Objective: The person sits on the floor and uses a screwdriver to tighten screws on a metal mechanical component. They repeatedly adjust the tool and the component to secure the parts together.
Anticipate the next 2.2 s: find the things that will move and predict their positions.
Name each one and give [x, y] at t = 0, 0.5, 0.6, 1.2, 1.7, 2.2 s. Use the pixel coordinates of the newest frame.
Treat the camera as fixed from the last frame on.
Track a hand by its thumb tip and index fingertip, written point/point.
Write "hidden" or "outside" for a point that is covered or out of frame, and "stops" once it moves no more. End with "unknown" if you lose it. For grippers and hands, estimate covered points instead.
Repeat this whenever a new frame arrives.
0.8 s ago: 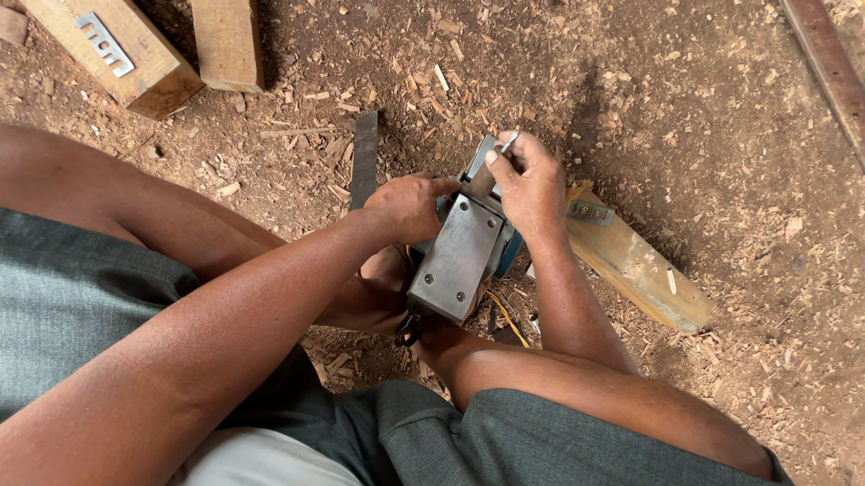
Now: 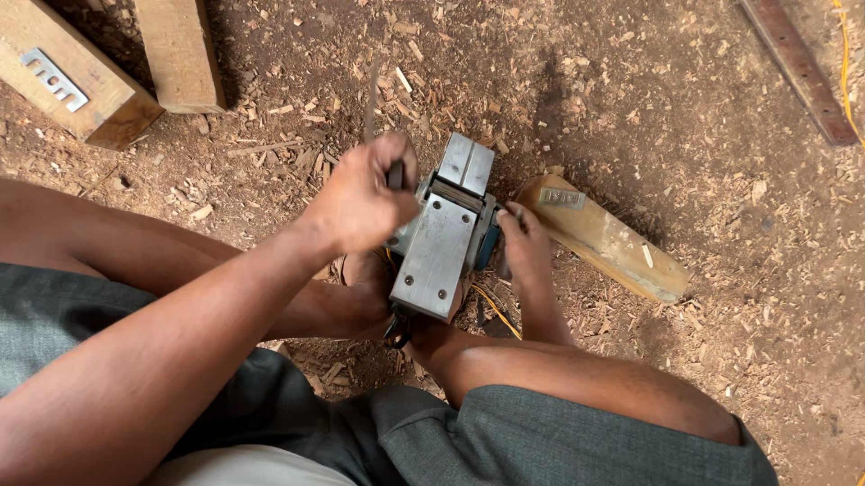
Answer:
dark flat metal strip: [389, 165] [418, 268] [420, 270] [425, 270] [427, 269] [433, 272]
left hand: [393, 209]/[395, 194] [427, 297]/[424, 283] [429, 299]/[427, 285] [439, 298]/[433, 284] [440, 298]/[435, 283] [448, 298]/[440, 284]

